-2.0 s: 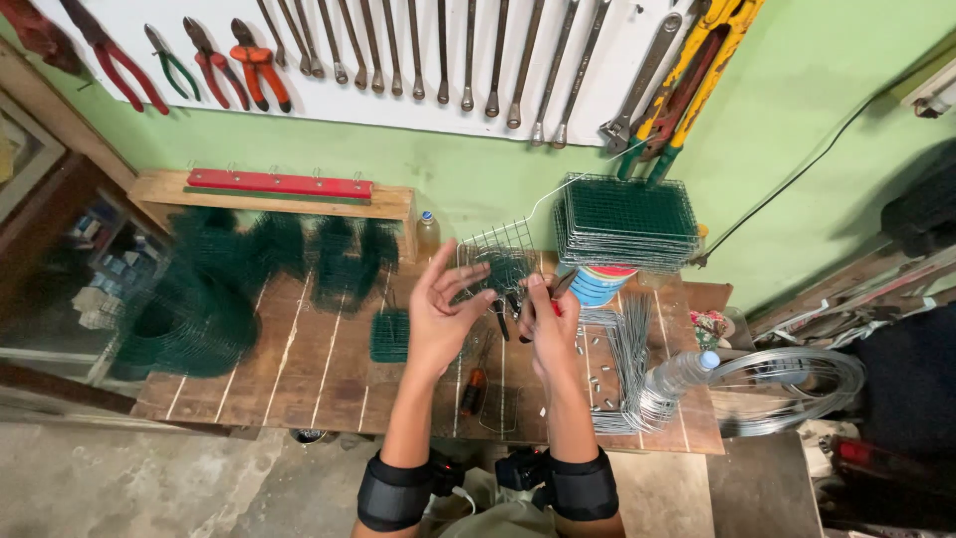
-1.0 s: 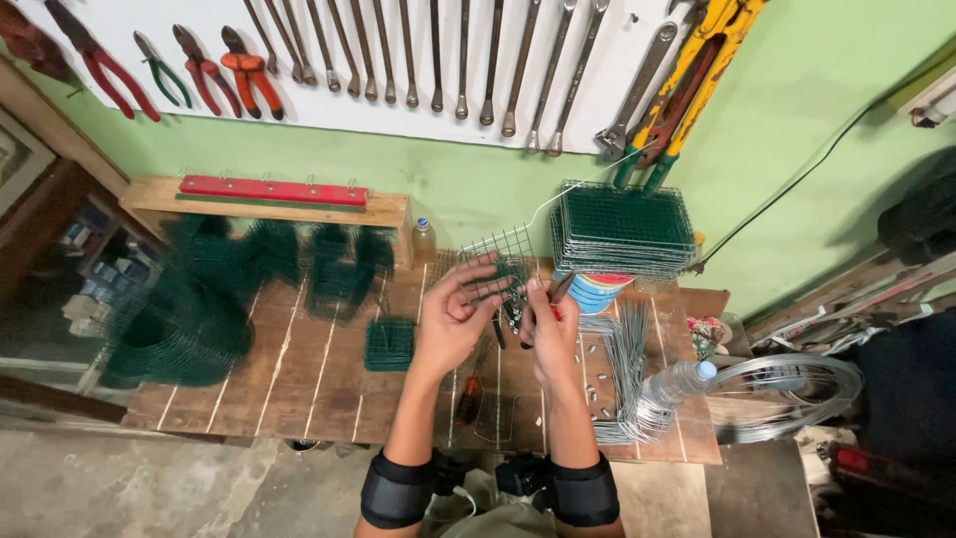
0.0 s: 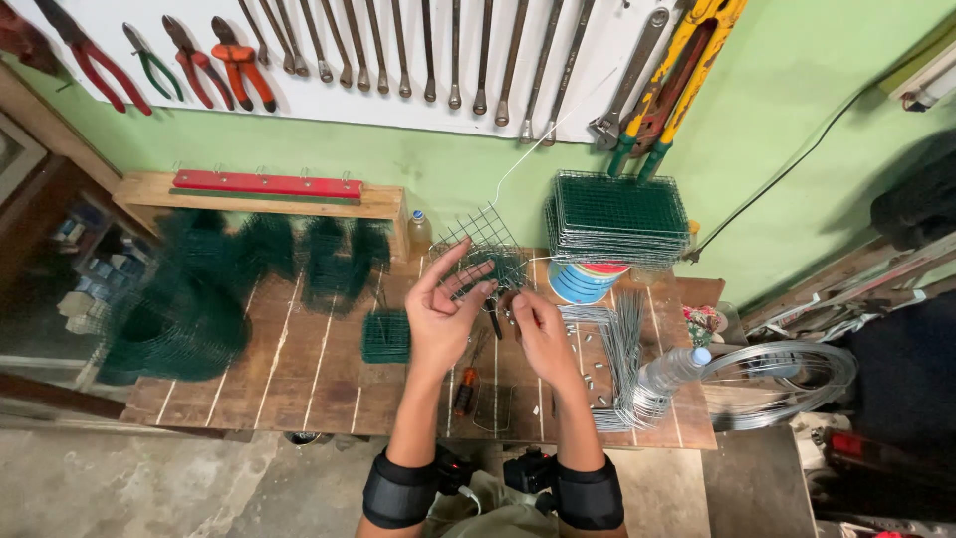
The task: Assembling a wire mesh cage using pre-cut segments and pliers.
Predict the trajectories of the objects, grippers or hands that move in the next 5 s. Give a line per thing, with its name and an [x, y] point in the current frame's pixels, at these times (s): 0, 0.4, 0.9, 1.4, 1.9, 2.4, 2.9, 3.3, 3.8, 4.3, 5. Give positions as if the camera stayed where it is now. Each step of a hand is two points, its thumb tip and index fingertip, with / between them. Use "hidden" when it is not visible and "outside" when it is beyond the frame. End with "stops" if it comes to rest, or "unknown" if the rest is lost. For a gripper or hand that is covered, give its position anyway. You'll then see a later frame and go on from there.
wire mesh panel with long wire: [481, 251] [483, 252] [482, 253] [480, 254] [481, 255] [482, 258] [489, 265] [489, 269] [481, 263] [488, 255] [486, 256]
red-handled pliers: [517, 306] [512, 306] [512, 308] [510, 309] [510, 311] [509, 318] [520, 319] [524, 296] [535, 321] [543, 308] [542, 307]
left hand: [485, 288]/[466, 242] [492, 292]/[474, 246] [489, 292]/[471, 248] [489, 295]/[471, 247] [488, 298]/[471, 253] [490, 300]/[471, 254] [493, 312]/[480, 259] [492, 315]/[483, 261] [484, 304]/[468, 256] [494, 297]/[477, 250] [495, 297]/[480, 250]
right hand: [517, 298]/[509, 314] [512, 298]/[505, 311] [513, 298]/[510, 314] [511, 298]/[511, 316] [515, 301]/[501, 319] [518, 304]/[501, 323] [516, 309]/[515, 316] [505, 297]/[512, 285] [507, 305]/[506, 304] [514, 294]/[509, 298] [513, 292]/[516, 292]

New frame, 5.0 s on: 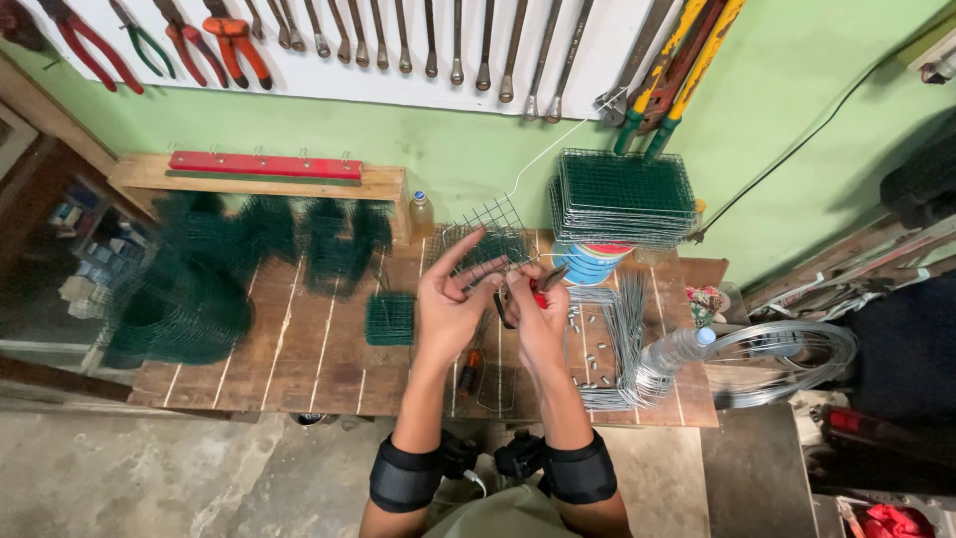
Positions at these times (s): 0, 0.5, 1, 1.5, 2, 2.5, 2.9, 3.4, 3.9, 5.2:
wire mesh panel with long wire: [487, 238] [482, 239] [477, 239] [481, 242] [487, 245] [494, 253] [484, 249] [479, 258] [483, 266] [481, 254]
red-handled pliers: [544, 290] [537, 290] [521, 294] [526, 294] [531, 298] [538, 301] [532, 300] [505, 302] [503, 302] [499, 321]
left hand: [496, 280]/[481, 232] [493, 281]/[479, 238] [487, 278]/[462, 240] [496, 280]/[475, 245] [496, 282]/[481, 245] [504, 300]/[491, 247] [503, 295]/[487, 250] [477, 281]/[470, 259] [487, 285]/[492, 271] [495, 292]/[471, 252]
right hand: [514, 275]/[517, 274] [514, 276]/[516, 274] [508, 281]/[511, 279] [515, 279]/[516, 278] [516, 284]/[519, 285] [520, 296]/[530, 293] [515, 295]/[523, 295] [503, 290]/[500, 311] [508, 288]/[491, 311] [519, 294]/[481, 299]

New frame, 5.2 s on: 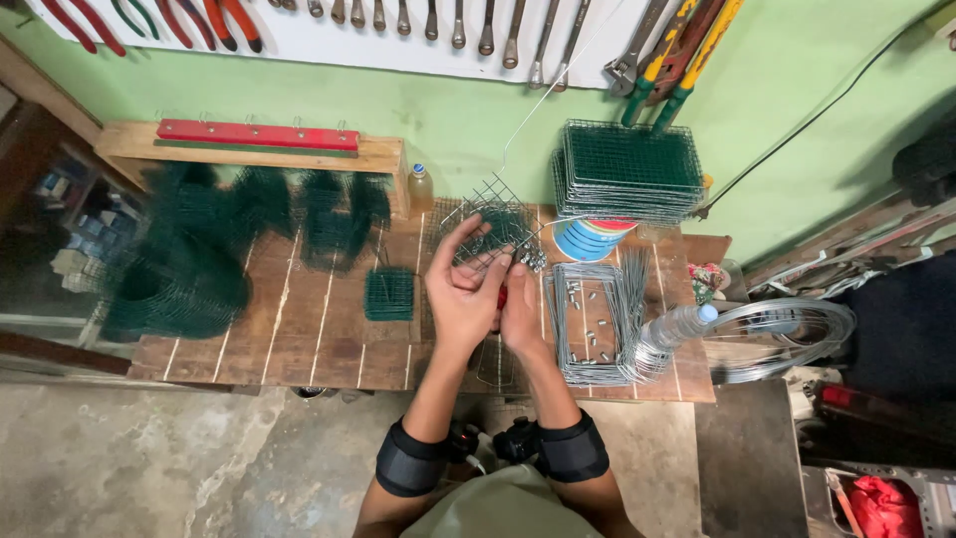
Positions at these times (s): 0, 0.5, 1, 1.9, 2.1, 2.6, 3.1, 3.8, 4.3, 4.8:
wire mesh panel with long wire: [485, 221] [485, 224] [484, 230] [490, 229] [494, 233] [495, 239] [462, 206] [427, 182] [418, 189] [397, 192]
red-handled pliers: [503, 290] [508, 282] [511, 288] [517, 285] [524, 281] [528, 265] [516, 260] [490, 225] [474, 236] [473, 235]
left hand: [500, 260]/[475, 218] [495, 265]/[472, 216] [493, 270]/[475, 220] [505, 275]/[487, 220] [506, 279]/[494, 226] [500, 276]/[497, 229] [469, 254]/[444, 202] [398, 230]/[383, 171] [379, 236]/[373, 178] [372, 235]/[357, 184]
right hand: [524, 263]/[485, 268] [526, 264]/[500, 281] [526, 267]/[502, 292] [528, 275]/[508, 293] [529, 279]/[510, 274] [527, 272]/[520, 253] [503, 262]/[502, 241] [458, 207]/[470, 209] [446, 215]/[450, 221] [446, 210]/[444, 207]

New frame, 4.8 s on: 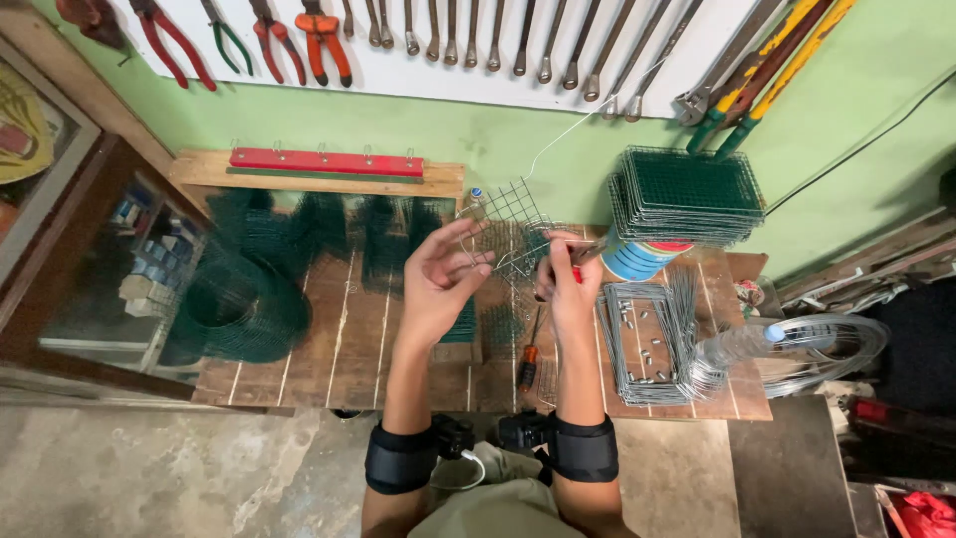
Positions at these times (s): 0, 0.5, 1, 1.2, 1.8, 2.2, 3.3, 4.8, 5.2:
wire mesh panel with long wire: [506, 226] [497, 227] [496, 232] [497, 233] [505, 236] [507, 236] [502, 242] stops
red-handled pliers: [580, 267] [572, 263] [579, 270] [579, 271] [567, 278] [565, 279] [536, 300] [530, 304] [522, 305]
left hand: [484, 269]/[468, 219] [475, 269]/[459, 220] [476, 275]/[458, 224] [476, 275]/[460, 225] [484, 279]/[473, 225] [487, 286]/[474, 228] [480, 290]/[464, 237] [480, 294]/[464, 243] [476, 298]/[466, 253]
right hand: [553, 243]/[548, 240] [549, 244]/[539, 244] [553, 250]/[546, 247] [552, 252]/[544, 250] [531, 267]/[536, 265] [534, 264]/[537, 265] [496, 298]/[506, 283] [497, 292]/[501, 290] [494, 288]/[500, 293]

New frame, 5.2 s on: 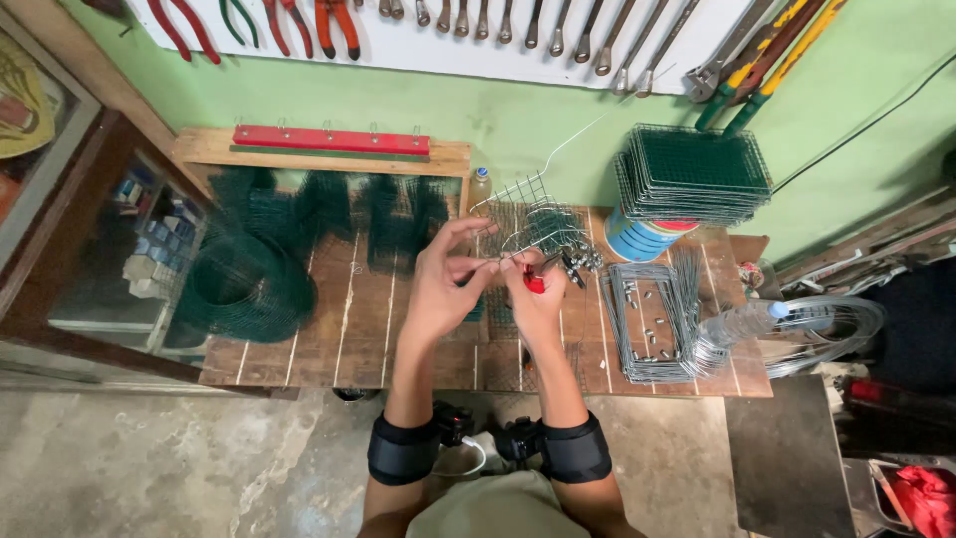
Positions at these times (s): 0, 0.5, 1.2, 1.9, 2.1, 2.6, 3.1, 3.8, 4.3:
wire mesh panel with long wire: [515, 215] [536, 225] [509, 200] [508, 197] [509, 199] [519, 204] [524, 208] [492, 176] [514, 177]
red-handled pliers: [536, 276] [551, 276] [522, 266] [525, 266] [528, 267] [533, 269] [535, 251] [519, 237] [533, 227]
left hand: [493, 266]/[483, 221] [509, 273]/[501, 227] [495, 252]/[469, 213] [496, 248]/[473, 213] [497, 251]/[474, 212] [504, 254]/[484, 209] [505, 265]/[486, 208] [498, 226]/[469, 206] [517, 214]/[499, 207]
right hand: [508, 260]/[514, 265] [521, 261]/[531, 268] [514, 258]/[515, 250] [515, 254]/[519, 252] [515, 256]/[521, 257] [517, 259]/[522, 256] [516, 266]/[526, 240] [515, 240]/[516, 239] [532, 226]/[532, 227]

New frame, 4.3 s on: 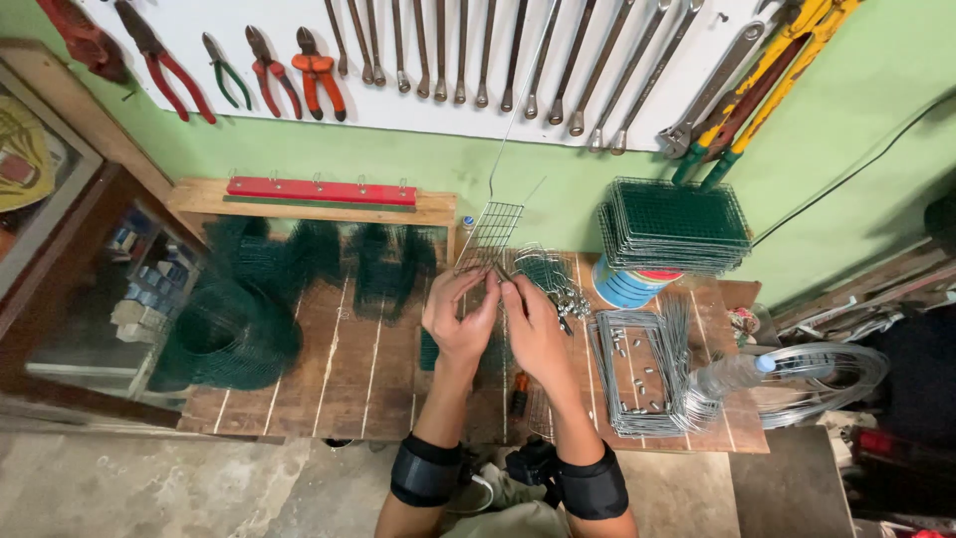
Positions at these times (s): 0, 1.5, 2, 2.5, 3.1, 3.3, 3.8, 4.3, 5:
wire mesh panel with long wire: [490, 239] [563, 253] [593, 264] [584, 264] [589, 269] [588, 272] [594, 278] [608, 283] [596, 282]
red-handled pliers: [511, 287] [586, 324] [611, 329] [601, 342] [594, 348] [596, 351] [595, 346] [598, 342] [649, 320]
left hand: [493, 276]/[473, 270] [579, 312]/[536, 285] [602, 321]/[569, 297] [595, 327]/[553, 293] [590, 333]/[554, 287] [591, 335]/[555, 286] [587, 335]/[558, 285] [603, 339]/[578, 289] [601, 339]/[562, 272]
right hand: [508, 286]/[510, 285] [593, 312]/[575, 335] [615, 321]/[608, 332] [612, 328]/[594, 351] [613, 327]/[584, 354] [615, 329]/[585, 353] [610, 328]/[584, 349] [619, 335]/[587, 351] [632, 304]/[615, 304]

